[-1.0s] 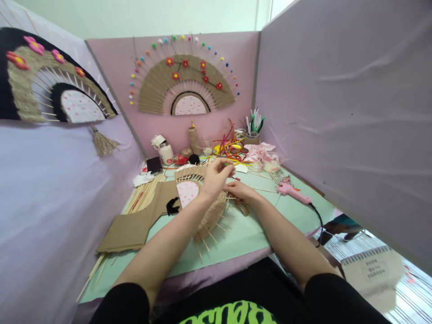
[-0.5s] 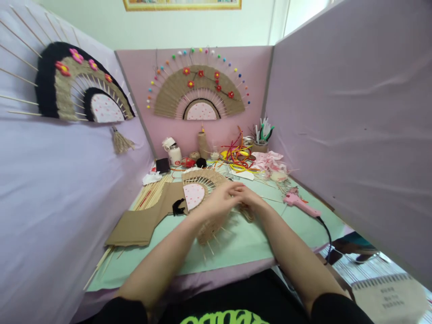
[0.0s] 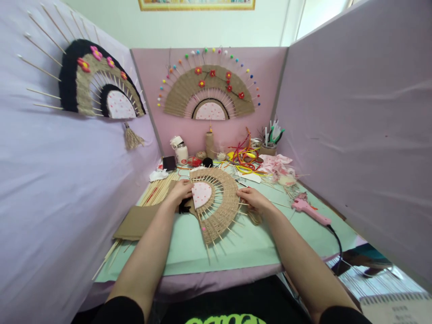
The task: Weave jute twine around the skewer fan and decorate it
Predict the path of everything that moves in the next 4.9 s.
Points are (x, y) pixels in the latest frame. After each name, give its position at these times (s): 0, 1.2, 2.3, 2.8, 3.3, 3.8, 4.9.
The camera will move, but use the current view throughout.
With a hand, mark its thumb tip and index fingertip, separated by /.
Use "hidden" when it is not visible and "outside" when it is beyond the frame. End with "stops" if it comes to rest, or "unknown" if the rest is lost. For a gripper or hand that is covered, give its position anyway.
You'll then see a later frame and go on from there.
jute-woven skewer fan with pink dotted center: (215, 200) (206, 187) (203, 186) (204, 186) (204, 187) (205, 189) (207, 195)
jute twine strand: (250, 209) (242, 201) (244, 199) (244, 195) (247, 194) (244, 193) (255, 191)
left hand: (196, 185)/(192, 182) (189, 179)/(193, 177) (186, 178)/(190, 174) (186, 177)/(189, 174) (186, 178)/(187, 173) (188, 178)/(191, 173) (192, 182)/(193, 175)
right hand: (234, 192)/(238, 197) (238, 199)/(233, 186) (236, 187)/(237, 191) (240, 185)/(239, 188) (243, 181)/(243, 184) (241, 185)/(239, 188) (253, 175)/(252, 180)

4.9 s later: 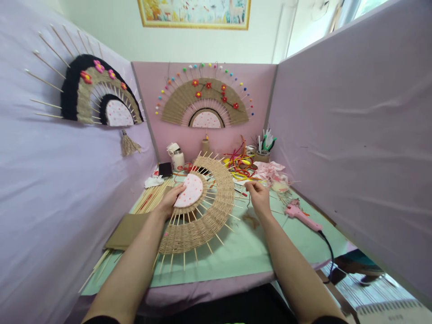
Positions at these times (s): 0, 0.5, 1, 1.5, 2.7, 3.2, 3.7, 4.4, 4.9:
jute-woven skewer fan with pink dotted center: (203, 202) (206, 204) (208, 206) (209, 211) (212, 217) (211, 216) (205, 217) (207, 223) (208, 225)
jute twine strand: (249, 198) (246, 199) (248, 197) (249, 196) (254, 194) (251, 195) (243, 185) (247, 183) (246, 182)
left hand: (188, 188)/(189, 182) (189, 190)/(192, 183) (191, 192)/(192, 184) (193, 196)/(196, 186) (197, 200)/(201, 191) (194, 198)/(199, 189) (191, 197)/(196, 189) (193, 202)/(198, 194) (194, 205)/(199, 195)
right hand: (246, 182)/(246, 187) (242, 185)/(240, 189) (243, 185)/(240, 187) (247, 187)/(244, 182) (255, 186)/(254, 179) (235, 186)/(234, 185) (237, 180)/(236, 178) (247, 176)/(248, 174) (248, 175)/(247, 173)

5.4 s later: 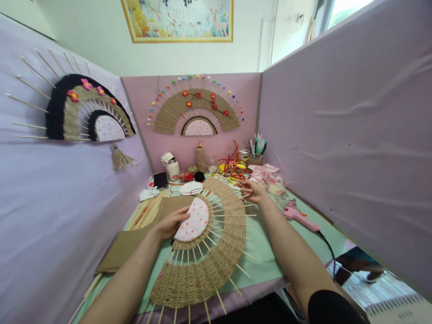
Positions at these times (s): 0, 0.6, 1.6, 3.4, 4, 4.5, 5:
jute-woven skewer fan with pink dotted center: (208, 237) (210, 240) (214, 253) (217, 255) (221, 255) (227, 249) (229, 249)
left hand: (191, 216)/(196, 206) (193, 218)/(198, 208) (197, 225)/(204, 216) (236, 185)/(235, 183) (242, 188)/(237, 183) (239, 183)/(241, 185) (239, 187)/(243, 186)

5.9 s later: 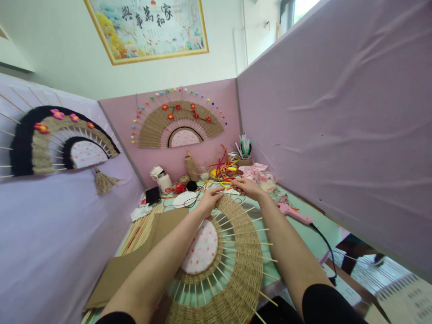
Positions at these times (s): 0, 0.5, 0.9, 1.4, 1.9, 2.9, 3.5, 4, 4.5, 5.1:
jute-woven skewer fan with pink dotted center: (221, 261) (219, 259) (215, 258) (214, 259) (214, 259) (208, 259) (203, 252) (205, 243) (206, 245) (204, 241)
jute twine strand: (233, 187) (234, 191) (232, 194) (235, 195) (236, 195) (229, 200) (225, 193) (225, 193) (226, 190) (223, 196)
left hand: (225, 194)/(226, 188) (222, 190)/(220, 191) (221, 190)/(218, 192) (218, 189)/(216, 192) (211, 186)/(216, 187) (196, 231)/(205, 216) (188, 222)/(193, 210) (185, 218)/(187, 210) (186, 218)/(189, 205) (183, 217)/(184, 214)
right hand: (231, 182)/(232, 187) (231, 189)/(231, 192) (231, 194)/(231, 195) (230, 191)/(232, 195) (235, 193)/(232, 196) (231, 201)/(226, 202) (223, 191)/(225, 193) (224, 183)/(218, 194) (223, 186)/(225, 191) (222, 185)/(219, 196)

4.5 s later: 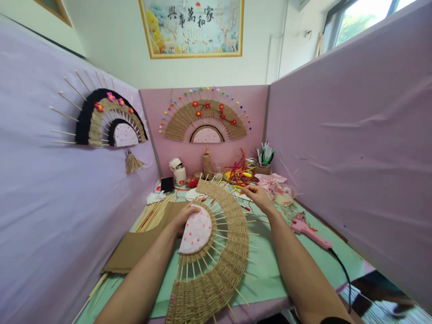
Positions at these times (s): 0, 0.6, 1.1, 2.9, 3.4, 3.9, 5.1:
jute-woven skewer fan with pink dotted center: (215, 240) (214, 236) (214, 231) hidden hidden (211, 209) (210, 205)
jute twine strand: (243, 193) (240, 197) (244, 195) (243, 190) (240, 192) (238, 193) (235, 198)
left hand: (201, 210)/(203, 199) (197, 209)/(198, 207) (196, 207)/(198, 203) unknown
right hand: (242, 188)/(242, 193) (241, 187)/(235, 196) (242, 186)/(237, 195) (242, 184)/(239, 191) (240, 186)/(237, 193) (238, 190)/(239, 197) (234, 197)/(233, 199)

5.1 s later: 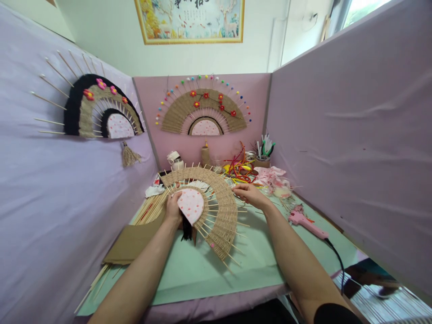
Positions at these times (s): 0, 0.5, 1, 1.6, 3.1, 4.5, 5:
jute-woven skewer fan with pink dotted center: (209, 198) (209, 195) (205, 189) (201, 185) (198, 184) stops
jute twine strand: (234, 191) (239, 189) (243, 184) (239, 186) (239, 191) stops
left hand: (183, 192)/(178, 185) (194, 202)/(198, 196) (193, 199)/(196, 194) (192, 196)/(193, 192) (188, 195)/(190, 190) stops
right hand: (233, 190)/(232, 192) (238, 186)/(236, 186) (243, 177)/(241, 184) (238, 185)/(238, 186) (239, 191)/(237, 190) (239, 192)/(238, 193) (241, 192)/(240, 193)

